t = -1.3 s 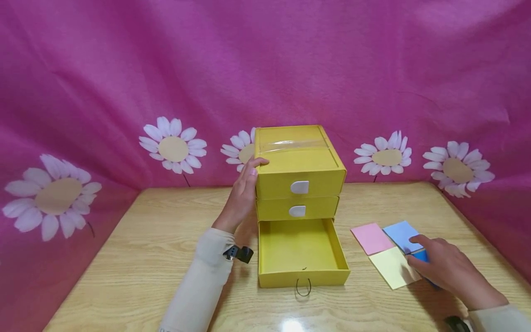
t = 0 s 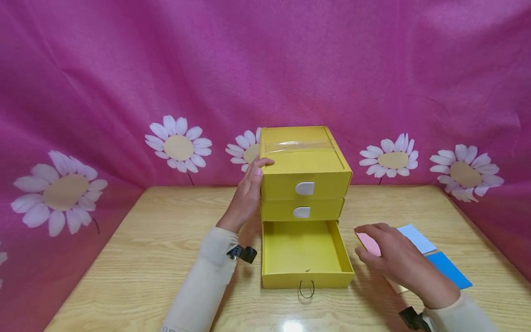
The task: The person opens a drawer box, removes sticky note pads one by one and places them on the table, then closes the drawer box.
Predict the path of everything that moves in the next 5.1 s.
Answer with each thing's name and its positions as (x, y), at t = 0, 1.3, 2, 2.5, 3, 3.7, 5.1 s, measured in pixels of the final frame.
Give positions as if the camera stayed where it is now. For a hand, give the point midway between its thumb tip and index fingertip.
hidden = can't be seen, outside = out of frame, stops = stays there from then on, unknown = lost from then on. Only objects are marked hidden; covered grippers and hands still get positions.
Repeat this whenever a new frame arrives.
yellow drawer with black loop handle: (306, 258) (306, 258) (306, 258) (306, 257) (304, 252) (303, 244) (300, 231)
right hand: (354, 237) (317, 266) (310, 297) (310, 294) (304, 279) (306, 265) (301, 240)

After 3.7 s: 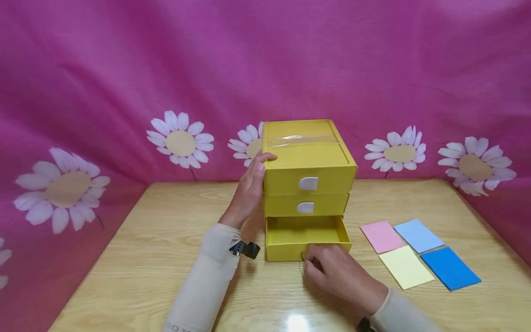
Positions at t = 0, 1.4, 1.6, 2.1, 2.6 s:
yellow drawer with black loop handle: (307, 241) (304, 227) stops
right hand: (310, 262) (305, 236) (306, 234) stops

